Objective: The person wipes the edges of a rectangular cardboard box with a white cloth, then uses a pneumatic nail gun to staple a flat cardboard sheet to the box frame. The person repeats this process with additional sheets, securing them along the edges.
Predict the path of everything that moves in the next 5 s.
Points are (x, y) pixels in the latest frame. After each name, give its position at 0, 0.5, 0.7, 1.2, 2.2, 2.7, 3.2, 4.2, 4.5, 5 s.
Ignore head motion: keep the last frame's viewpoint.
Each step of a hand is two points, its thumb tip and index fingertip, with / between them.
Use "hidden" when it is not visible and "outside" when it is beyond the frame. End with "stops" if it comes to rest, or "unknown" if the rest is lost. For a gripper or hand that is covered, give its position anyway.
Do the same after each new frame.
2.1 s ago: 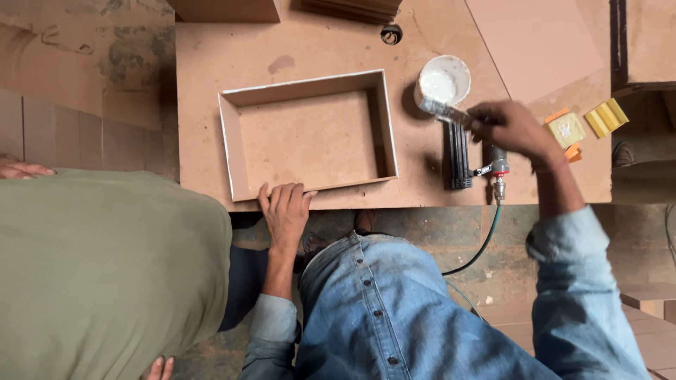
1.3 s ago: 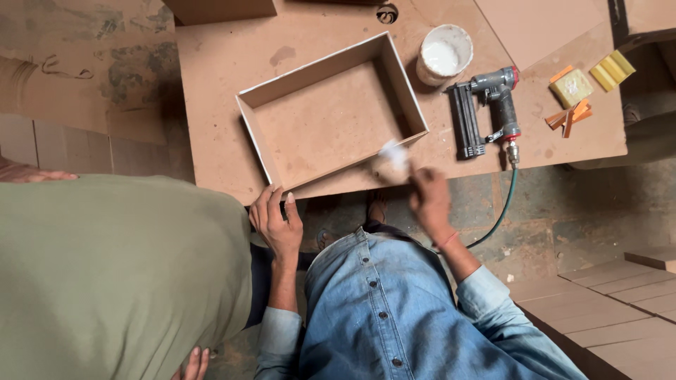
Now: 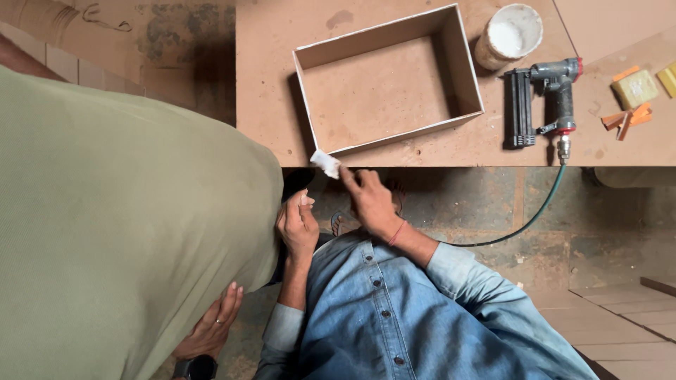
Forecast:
wooden glue stick with white tip: (334, 169) (517, 141) (539, 117) (550, 62) (548, 69) stops
flat cardboard sheet: (615, 26) (615, 26) (615, 26) (615, 26) outside hidden hidden (382, 85) (383, 94) (380, 105)
left hand: (303, 198)/(304, 190) (339, 189)/(341, 185) (355, 182)/(357, 177) (397, 178)/(400, 167) (409, 151)/(418, 124) (413, 142)/(417, 136) (408, 175)/(401, 152) (344, 170)/(292, 127) (344, 171)/(298, 130) (341, 176)/(296, 134)
right hand: (358, 199)/(344, 165) (506, 167)/(519, 144) (529, 145)/(533, 130) (542, 71)/(542, 68) (611, 48)/outside unknown

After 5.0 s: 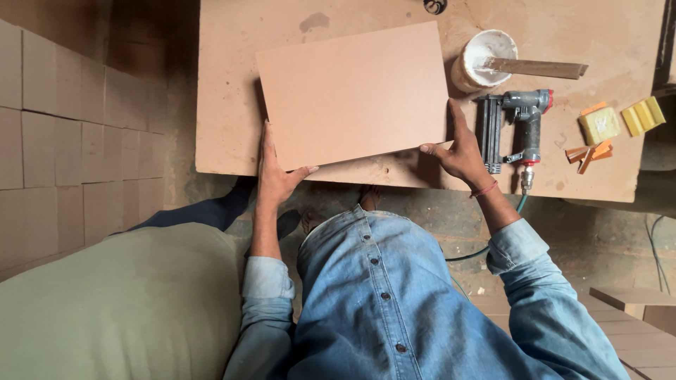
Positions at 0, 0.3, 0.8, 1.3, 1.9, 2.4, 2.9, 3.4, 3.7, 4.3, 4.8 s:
flat cardboard sheet: (354, 95) (350, 100) (344, 86) (345, 85) (345, 88) (349, 92) (347, 91) (333, 93) (324, 94) (326, 94) (329, 91)
grey and red pneumatic nail gun: (517, 121) (517, 121) (517, 121) (517, 121) (517, 121) (517, 121) (517, 121) (517, 121) (517, 121) (494, 135) (475, 152)
left hand: (313, 167)/(265, 121) (296, 175)/(270, 146) (281, 155)/(264, 134) (283, 151)/(268, 133) (280, 156)/(265, 137) (280, 159)/(268, 142) (279, 157)/(267, 144) (265, 161)/(254, 146) (259, 161)/(246, 147) (264, 157)/(249, 143) (268, 155)/(254, 139)
right hand: (420, 149)/(453, 98) (435, 151)/(446, 130) (429, 140)/(436, 123) (436, 136)/(438, 119) (436, 140)/(440, 133) (441, 144)/(444, 137) (438, 143)/(441, 136) (426, 148)/(428, 139) (461, 139)/(469, 124) (486, 148)/(489, 145) (466, 183)/(471, 180)

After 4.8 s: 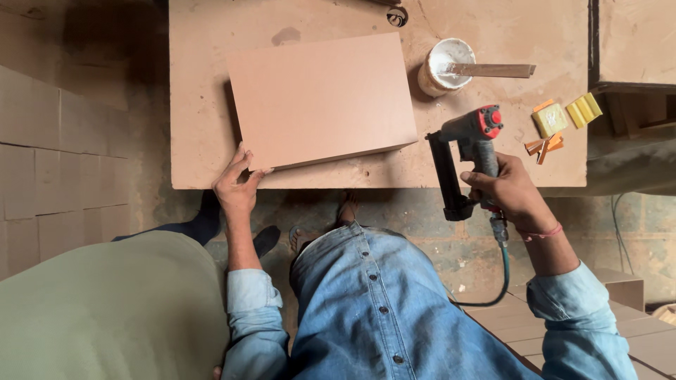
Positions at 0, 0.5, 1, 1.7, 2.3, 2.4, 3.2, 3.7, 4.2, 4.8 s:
rectangular cardboard box frame: hidden hidden hidden (322, 159) (304, 162) (304, 163) (309, 161) (250, 108) (252, 105) (256, 102)
grey and red pneumatic nail gun: (468, 146) (438, 149) (428, 152) (366, 165) (298, 183) (290, 186) (292, 186) (211, 203) (211, 205) (216, 203)
left hand: (264, 169)/(250, 153) (269, 167)/(253, 153) (268, 167)/(252, 153) (273, 165)/(255, 150) (269, 165)/(256, 149) (269, 165)/(257, 150) (279, 161)/(266, 146) (266, 162)/(265, 150) (269, 162)/(270, 149) (271, 161)/(274, 147)
right hand: (464, 176)/(468, 172) (445, 178)/(450, 174) (439, 179)/(443, 172) (405, 185)/(407, 171) (364, 191)/(369, 181) (360, 191)/(361, 179) (363, 190)/(358, 169) (318, 192)/(315, 178) stops

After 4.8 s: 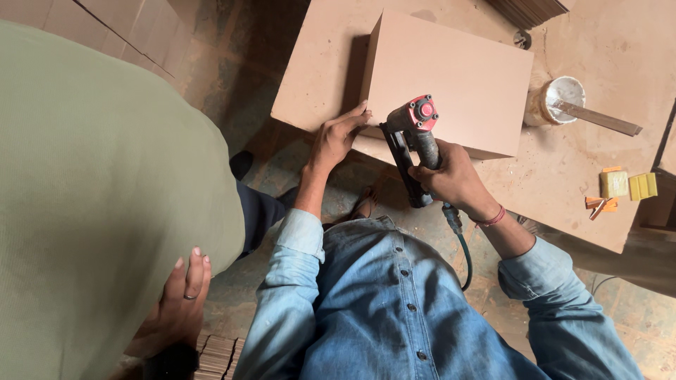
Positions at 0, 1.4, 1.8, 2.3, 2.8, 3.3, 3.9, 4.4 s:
rectangular cardboard box frame: (371, 63) hidden hidden hidden hidden hidden (358, 156) (363, 155)
flat cardboard sheet: (449, 84) (406, 87) (394, 116) (392, 114) (389, 111) (402, 118) (404, 118) (408, 119)
grey and red pneumatic nail gun: (413, 135) (546, 185) (546, 179) (555, 125) (544, 122) (538, 144) (532, 151) (517, 171)
left hand: (355, 126)/(367, 114) (495, 79)/(492, 47) (472, 140)/(478, 112) (478, 139)/(487, 115) (481, 141)/(486, 119) (466, 174)/(465, 152) (462, 183)/(461, 163) (456, 200)/(451, 185)
right hand: (412, 170)/(412, 155) (542, 196)/(538, 186) (541, 192)/(537, 189) (559, 157)/(555, 147) (553, 152)/(558, 147) (550, 173)/(552, 167) (545, 183)/(542, 173) (534, 200)/(529, 187)

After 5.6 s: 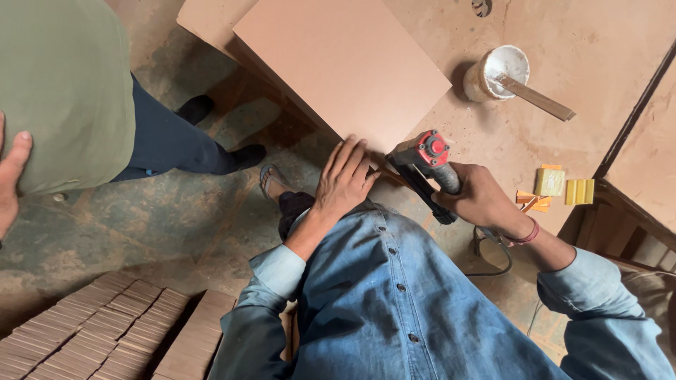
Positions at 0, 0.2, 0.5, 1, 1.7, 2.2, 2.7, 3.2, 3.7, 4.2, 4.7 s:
rectangular cardboard box frame: (283, 89) (281, 82) hidden hidden hidden hidden hidden hidden (294, 73) stops
flat cardboard sheet: (343, 63) (343, 62) (338, 41) outside (347, 54) (345, 50) (348, 44) (353, 49) (355, 48) stops
grey and red pneumatic nail gun: (426, 166) (452, 152) (486, 146) (494, 184) (516, 116) (499, 93) (498, 91) (478, 111) (459, 132) (457, 138) (430, 163)
left hand: (378, 174)/(365, 149) (383, 170)/(357, 130) (276, 132)/(275, 97) outside (423, 119)/(431, 87) (422, 118)/(433, 91) (424, 117)/(437, 90) (409, 133)/(413, 110) (393, 149)/(396, 127) (391, 154)/(393, 131) (384, 162)/(381, 139)
right hand: (437, 197)/(440, 188) (454, 187)/(452, 172) (478, 179)/(483, 176) (481, 208)/(484, 207) (508, 152)/(506, 135) (497, 130)/(499, 121) (499, 130)/(502, 122) (483, 147)/(483, 134) (466, 169)/(464, 151) (463, 174)/(466, 163) (440, 197)/(439, 179)

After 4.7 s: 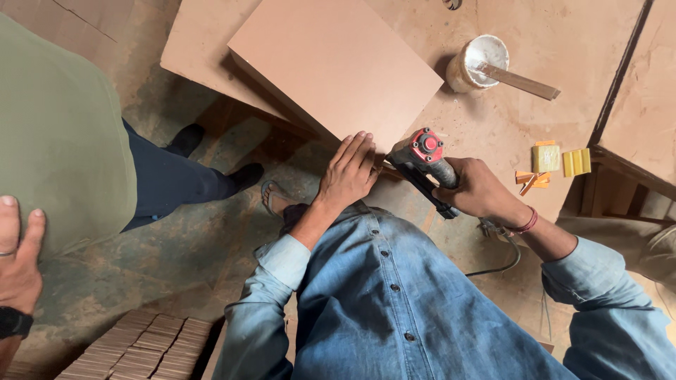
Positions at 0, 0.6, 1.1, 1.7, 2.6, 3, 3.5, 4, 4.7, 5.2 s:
rectangular cardboard box frame: (280, 97) (281, 97) (328, 127) hidden hidden hidden hidden (263, 50) (282, 62) (283, 62)
flat cardboard sheet: (335, 61) (335, 62) (343, 59) (341, 69) (345, 67) (347, 67) (348, 65) (350, 61) (365, 64) (365, 63)
grey and red pneumatic nail gun: (423, 163) (423, 164) (442, 143) (463, 139) (436, 138) (422, 139) (385, 137) (377, 135) (358, 138) (357, 139)
left hand: (378, 167)/(372, 146) (380, 170)/(371, 144) (289, 99)/(262, 41) (397, 128)/(405, 118) (367, 127)/(371, 120) (355, 127)/(361, 120) (307, 134)/(295, 110) (298, 134)/(285, 107) (298, 136)/(303, 119) (296, 133)/(306, 116)
right hand: (437, 194)/(434, 176) (436, 195)/(434, 181) (438, 173)/(438, 164) (455, 169)/(457, 159) (430, 173)/(432, 159) (418, 174)/(419, 159) (387, 174)/(387, 156) (379, 170)/(381, 157) (363, 176)/(362, 158) (362, 176)/(366, 162)

